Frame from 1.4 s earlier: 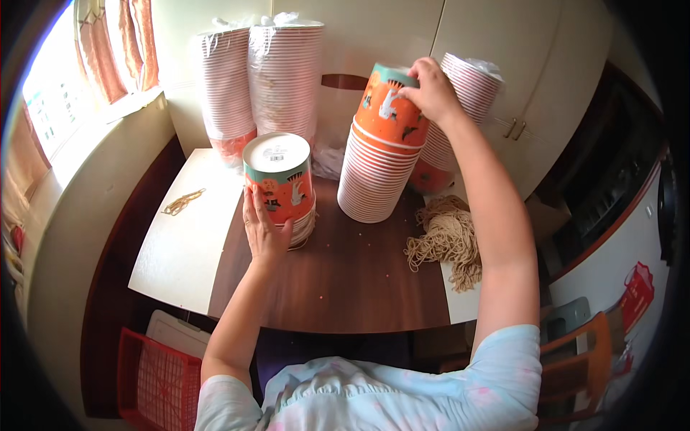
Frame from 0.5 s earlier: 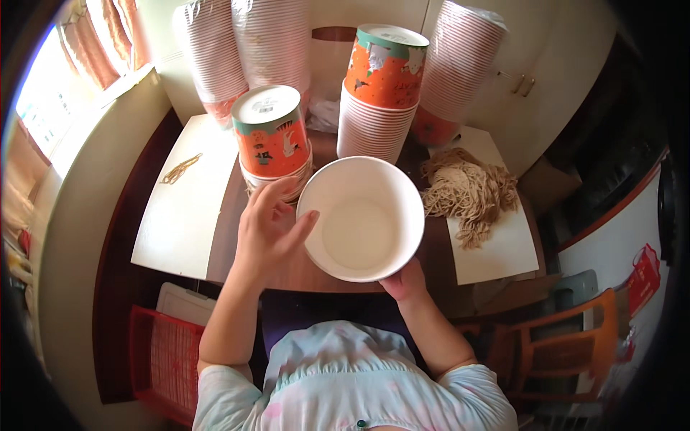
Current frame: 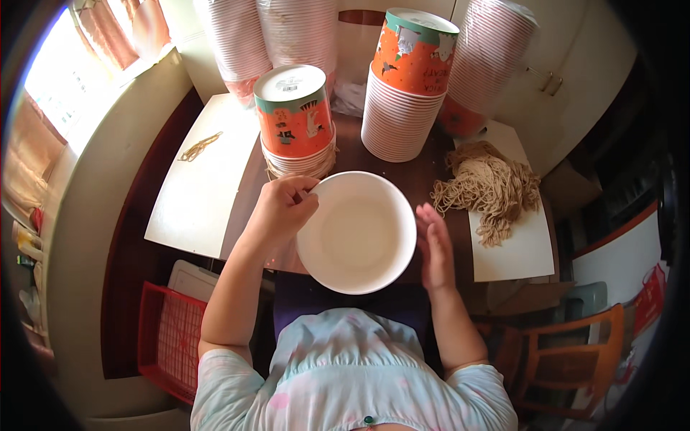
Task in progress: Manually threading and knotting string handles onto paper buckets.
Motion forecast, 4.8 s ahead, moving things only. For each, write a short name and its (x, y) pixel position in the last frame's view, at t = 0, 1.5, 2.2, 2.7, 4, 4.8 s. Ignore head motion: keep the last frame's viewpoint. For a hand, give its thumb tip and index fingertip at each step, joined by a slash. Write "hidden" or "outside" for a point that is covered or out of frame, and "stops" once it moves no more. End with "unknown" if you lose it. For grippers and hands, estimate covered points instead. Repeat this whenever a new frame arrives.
orange paper bucket with white interior: (357, 232) (353, 228) (355, 231) (345, 225) (357, 234) (357, 234)
beige string handle: hidden hidden hidden hidden (405, 161) (384, 195)
left hand: (311, 196)/(316, 186) (312, 185)/(308, 187) (319, 186)/(317, 181) (296, 206)/(301, 191) (394, 184)/(390, 183) (360, 200)/(360, 197)
right hand: (431, 223)/(425, 207) (395, 243)/(404, 197) (397, 249)/(406, 203) (453, 178)/(449, 176) (429, 136)/(418, 133) (401, 212)/(390, 143)

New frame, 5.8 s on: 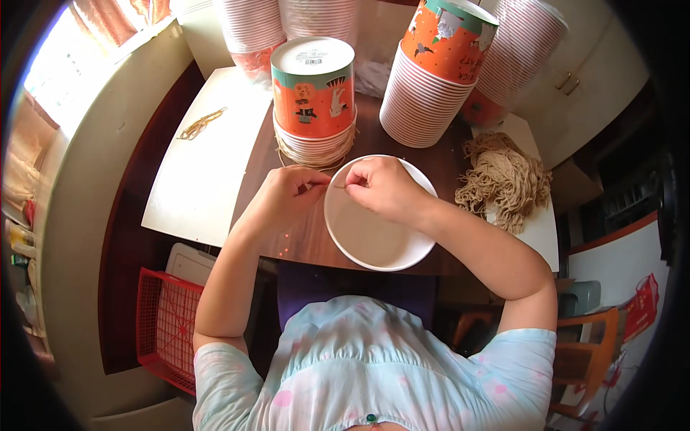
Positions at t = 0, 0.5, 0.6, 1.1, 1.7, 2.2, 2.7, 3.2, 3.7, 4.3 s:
orange paper bucket with white interior: (377, 221) (380, 221) (387, 211) (390, 195) (396, 203) (388, 195) (384, 205) (349, 189) (368, 188) (369, 187)
beige string handle: (337, 186) (335, 187) (335, 190) (375, 230) (369, 242) (370, 249) (359, 257) (351, 250) (355, 246) (357, 242)
left hand: (322, 189)/(327, 180) (326, 193)/(332, 187) (328, 199)/(329, 195) (343, 225)/(348, 232) (358, 271)/(370, 255) (360, 262)/(366, 257) (354, 266)/(354, 262) (347, 256)/(332, 251) (346, 253)/(336, 248) (350, 252)/(350, 245)
right hand: (353, 187)/(353, 190) (343, 191)/(342, 192) (343, 193)/(342, 192) (394, 238)/(409, 231) (365, 282)/(365, 274) (379, 248)/(374, 240) (373, 277)/(373, 265) (356, 262)/(346, 252) (364, 247)/(349, 242) (368, 244)/(351, 238)

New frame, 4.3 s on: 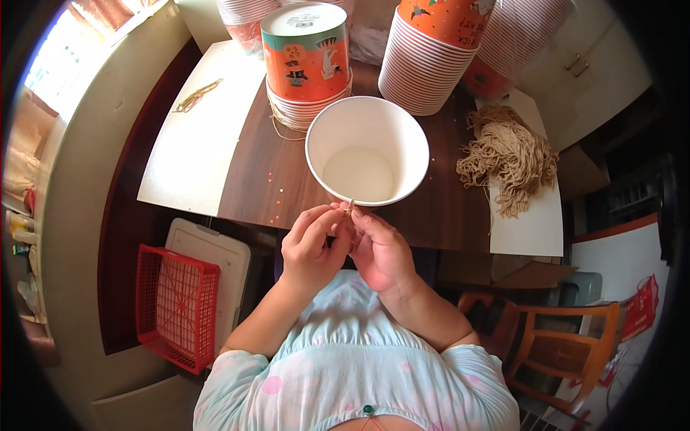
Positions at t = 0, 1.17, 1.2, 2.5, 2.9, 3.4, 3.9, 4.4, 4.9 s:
orange paper bucket with white interior: (365, 153) (351, 149) (351, 149) (351, 148) (352, 150) (347, 150) (349, 149) (352, 153) (369, 156)
beige string handle: (349, 208) (354, 207) (354, 207) (355, 213) (354, 213) (361, 220) (364, 214) (364, 224) (360, 227)
left hand: (342, 219)/(341, 210) (344, 219)/(342, 214) (343, 218)/(341, 215) (343, 223)/(347, 218) (345, 227)/(345, 223) (350, 221)/(357, 215) (352, 227)/(358, 214) (346, 228)/(349, 222) (358, 213)/(364, 213)
right hand: (361, 211)/(343, 204) (370, 205)/(357, 207) (370, 205)/(357, 207) (361, 223)/(365, 216) (362, 222)/(365, 217) (371, 223)/(370, 224) (371, 228)/(371, 224) (374, 230)/(376, 224) (370, 248)/(374, 242)

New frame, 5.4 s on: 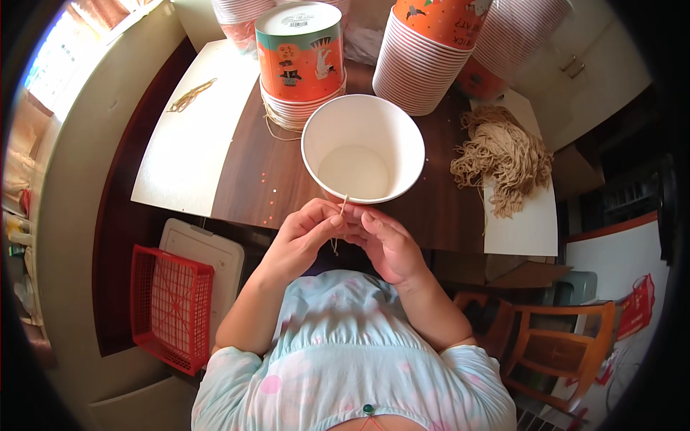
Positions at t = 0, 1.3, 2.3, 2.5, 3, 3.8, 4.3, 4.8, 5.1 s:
beige string handle: (341, 218) (338, 214) (339, 224) (338, 220) (338, 219) (327, 211) (317, 190) (323, 198) (317, 200)
left hand: (337, 212)/(345, 218) (333, 220)/(337, 211) (335, 220)/(346, 220) (327, 219)/(339, 220) (325, 219)/(331, 219) (326, 218)/(321, 211) (312, 198)/(310, 189) (317, 207)/(317, 198) (311, 202)/(311, 199)
right hand: (366, 214)/(342, 206) (349, 235)/(357, 220) (332, 255)/(336, 250) (345, 246)/(362, 231) (353, 238)/(356, 221) (346, 216)/(342, 209) (327, 191)/(326, 188) (327, 201)/(328, 197) (325, 207)/(322, 199)

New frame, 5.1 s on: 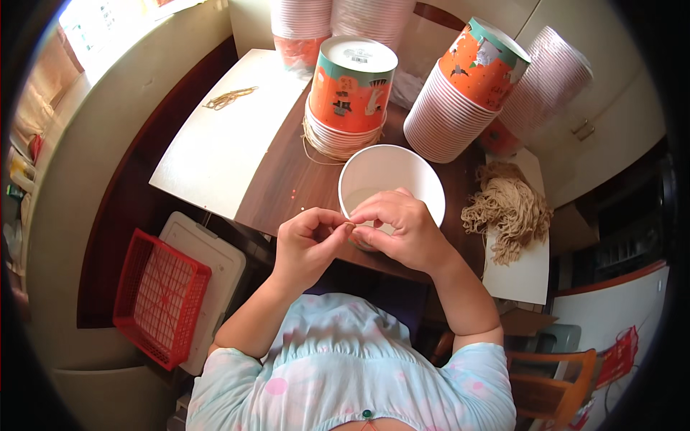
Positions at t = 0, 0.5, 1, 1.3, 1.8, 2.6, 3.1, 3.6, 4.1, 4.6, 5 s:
orange paper bucket with white interior: (389, 194) (389, 194) (389, 194) (389, 194) (389, 194) (384, 194) (366, 182) (356, 181) (353, 184) (382, 197) (418, 206)
beige string handle: (351, 224) (349, 232) (346, 233) (345, 233) (344, 230) (355, 247) (352, 243) (362, 244) (353, 253) (412, 238) (412, 217)
left hand: (345, 225)/(344, 223) (340, 229)/(350, 229) (341, 230)/(345, 231) (339, 231)/(343, 232) (338, 236)/(340, 229) (340, 251)/(342, 257) (335, 243)/(338, 249) (346, 244)/(348, 251) (352, 277)/(350, 278) (363, 258)/(365, 267) (363, 182)/(369, 184)
right hand: (359, 232)/(358, 224) (363, 232)/(360, 229) (358, 237)/(359, 233) (357, 237)/(359, 234) (355, 238)/(360, 232) (372, 262)/(368, 251) (363, 238)/(352, 235) (371, 236)/(370, 236) (354, 257)/(353, 248) (439, 229)/(442, 224) (463, 241)/(464, 178)

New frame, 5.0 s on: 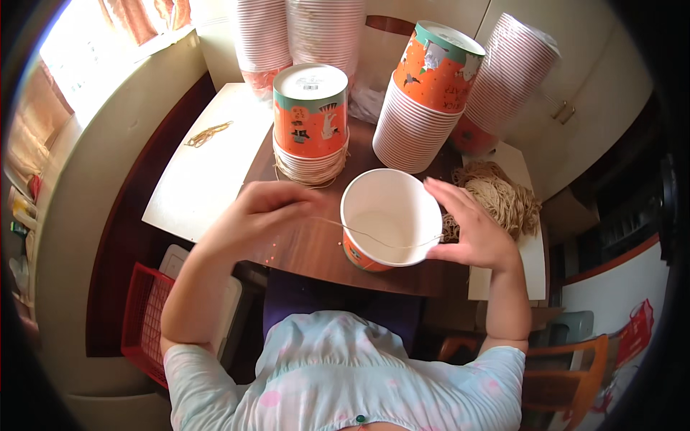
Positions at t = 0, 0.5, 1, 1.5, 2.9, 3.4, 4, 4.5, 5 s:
orange paper bucket with white interior: (388, 220) (388, 218) (388, 218) (388, 218) (363, 240) (355, 239) (360, 239) (359, 240) (376, 240)
beige string handle: (367, 235) (366, 213) (371, 206) (426, 232) (392, 268) (376, 274) (384, 266) (383, 272) (410, 272)
left hand: (313, 207)/(322, 208) (350, 207)/(368, 192) (366, 204)/(375, 161) (346, 190)/(340, 165) (322, 205)/(330, 198) (332, 192)/(324, 191) (336, 195)/(335, 190) (328, 196)/(323, 190) (333, 207)/(325, 204)
right hand: (431, 251)/(426, 188) (382, 215)/(377, 218) (371, 210)/(360, 204) (394, 177)/(393, 172) (395, 201)/(399, 203) (392, 208)/(392, 204) (393, 207)/(394, 203) (393, 206)/(394, 203) (394, 201)/(397, 200)

